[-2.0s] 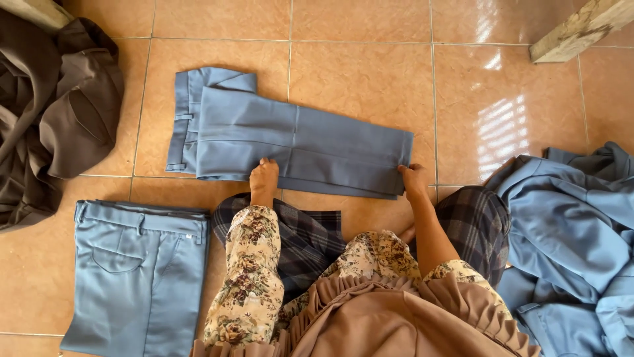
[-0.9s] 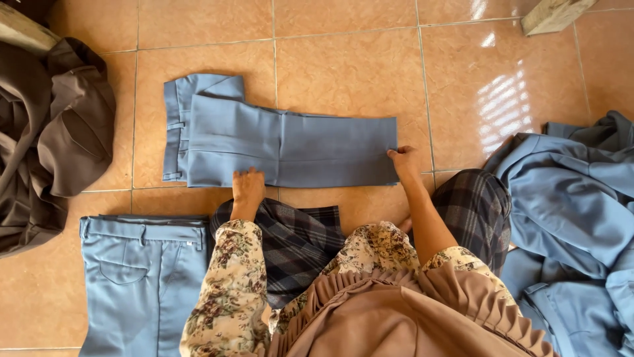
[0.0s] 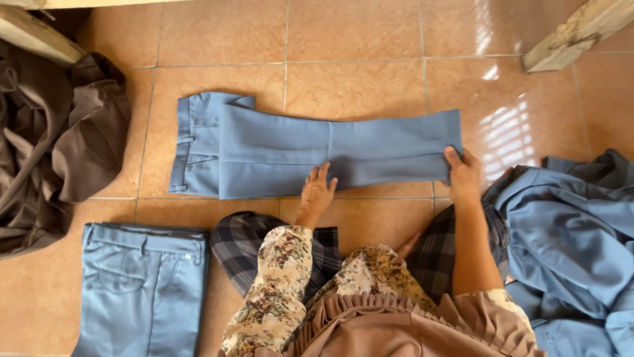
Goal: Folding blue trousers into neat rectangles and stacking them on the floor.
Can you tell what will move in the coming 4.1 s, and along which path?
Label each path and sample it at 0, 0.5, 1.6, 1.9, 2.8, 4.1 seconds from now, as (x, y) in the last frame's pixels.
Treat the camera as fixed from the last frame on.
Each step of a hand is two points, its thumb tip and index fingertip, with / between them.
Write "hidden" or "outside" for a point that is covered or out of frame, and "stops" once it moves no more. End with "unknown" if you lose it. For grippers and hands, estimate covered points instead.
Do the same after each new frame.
blue trousers: (312, 152) (349, 160) (298, 158) (303, 157) (309, 167) (352, 178)
left hand: (335, 181)/(327, 164) (420, 198)/(418, 175) (342, 180)/(339, 161) (320, 166)/(309, 149) (333, 204)/(317, 185) (302, 207)/(287, 185)
right hand: (449, 146)/(448, 150) (515, 122)/(506, 127) (341, 172)/(344, 156) (402, 163)/(416, 150) (412, 186)/(424, 181) (368, 199)/(374, 182)

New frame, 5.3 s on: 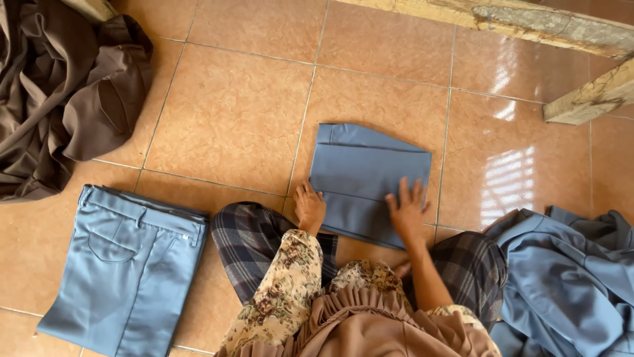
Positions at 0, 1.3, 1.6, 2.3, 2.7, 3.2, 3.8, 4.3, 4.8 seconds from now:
blue trousers: (368, 183) (366, 183) (361, 191) (278, 212) (112, 290) (121, 287) (124, 289) (124, 289) hidden
left hand: (320, 194)/(304, 179) (329, 213)/(312, 218) (348, 226)/(330, 212) (243, 242)/(240, 210) (123, 343)/(97, 347) (124, 338)/(84, 353) (225, 195)/(197, 181) (376, 175)/(366, 151) (543, 302)/(560, 279)
right hand: (388, 198)/(403, 181) (377, 213)/(374, 213) (402, 206)/(403, 204) (337, 176)/(344, 155) (178, 259)/(189, 222) (190, 246)/(190, 221) (248, 194)/(245, 165) (389, 181)/(410, 160) (594, 332)/outside

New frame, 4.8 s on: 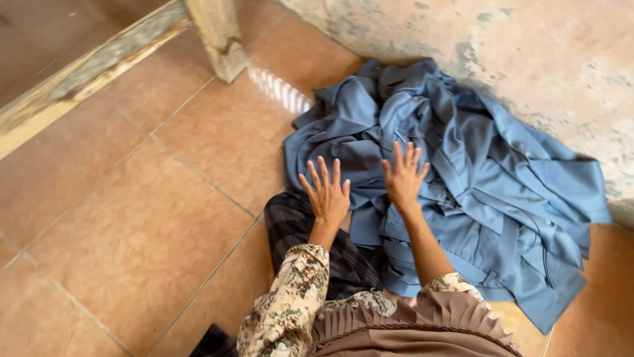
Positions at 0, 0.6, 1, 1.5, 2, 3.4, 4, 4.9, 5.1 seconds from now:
blue trousers: (446, 139) (480, 137) (498, 132) (446, 145) (444, 168) (390, 150) (271, 156) (175, 264) (156, 281)
left hand: (347, 183)/(336, 161) (373, 182)/(392, 162) (411, 190)/(380, 155) (324, 174)/(322, 161) (336, 214)/(318, 202) (231, 109)/(230, 97) (48, 212)/(41, 203) outside outside
right hand: (382, 161)/(396, 143) (447, 159)/(454, 129) (582, 116)/(562, 68) (485, 32)/(494, 14) (353, 138)/(367, 114) (394, 153)/(397, 159) (290, 134)/(296, 136) (174, 307)/(176, 310) (148, 329)/(154, 328)

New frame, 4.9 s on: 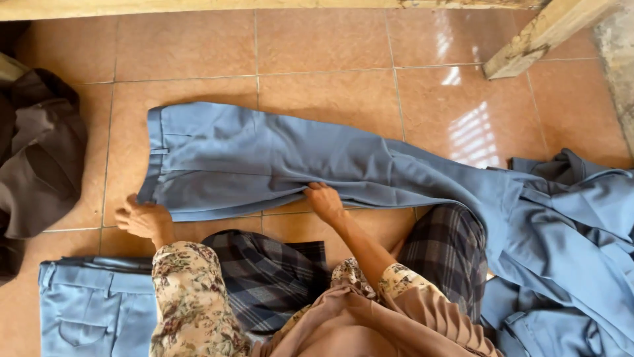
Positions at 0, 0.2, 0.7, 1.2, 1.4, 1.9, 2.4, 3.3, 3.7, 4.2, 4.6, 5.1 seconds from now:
blue trousers: (327, 164) (316, 165) (294, 160) (268, 128) (271, 161) (267, 176) (267, 173) (288, 174) (283, 175) (289, 177) (304, 175) (324, 188)
left hand: (145, 203)/(135, 197) (218, 194)/(206, 179) (234, 173)/(234, 161) (112, 152)/(111, 126) (157, 200)/(160, 193) (266, 191)/(268, 174) (304, 204)/(296, 178) (288, 168)/(303, 170) (322, 180)/(316, 163) (320, 195)/(308, 177) (333, 209)/(318, 194) (284, 194)/(304, 193)
right hand: (308, 193)/(307, 196) (287, 191)/(290, 194) (401, 191)/(400, 192) (477, 108)/(468, 104) (431, 181)/(426, 184) (408, 177)/(419, 174) (403, 178)/(414, 177) (327, 174)/(332, 154) (339, 163)/(346, 146) (405, 179)/(424, 171) (430, 169)/(435, 163) (310, 199)/(316, 172)

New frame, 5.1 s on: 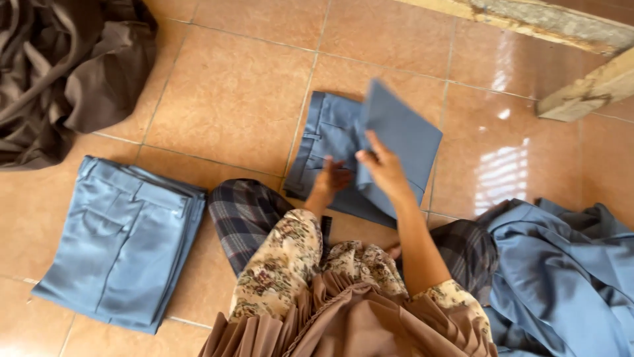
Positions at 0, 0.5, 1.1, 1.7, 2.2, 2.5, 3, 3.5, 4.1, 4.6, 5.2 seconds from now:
blue trousers: (367, 157) (359, 155) (357, 156) (347, 130) (363, 153) (362, 164) (318, 158) (125, 248) (136, 255) (132, 246) (132, 246)
left hand: (325, 155)/(340, 163) (306, 172)/(292, 158) (322, 177)/(304, 176) (394, 129)/(385, 109) (345, 189)/(329, 192) (341, 200)/(328, 194) (260, 181)/(259, 162) (110, 319)/(92, 317) (131, 327)/(113, 330) (152, 233)/(121, 229) (286, 160)/(268, 142)
right hand: (358, 154)/(368, 135) (354, 201)/(370, 174) (357, 220)/(372, 183) (363, 197)/(358, 193) (372, 191)/(368, 198) (420, 176)/(420, 183) (381, 127)/(378, 124) (180, 212)/(191, 187) (191, 232)/(201, 201) (177, 226)/(162, 200) (309, 162)/(318, 137)

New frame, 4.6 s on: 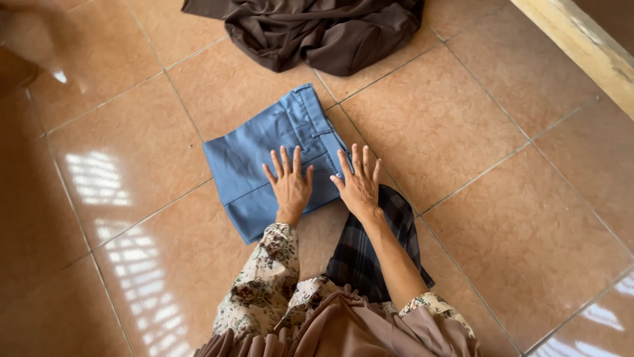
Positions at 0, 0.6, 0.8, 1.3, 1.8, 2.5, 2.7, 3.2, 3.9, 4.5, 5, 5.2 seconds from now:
left hand: (312, 167)/(298, 147) (450, 200)/(449, 175) (494, 234)/(499, 210) outside outside outside outside outside outside outside outside outside
right hand: (332, 177)/(340, 151) (462, 215)/(488, 203) (504, 252)/(535, 246) outside outside outside outside outside outside outside outside outside

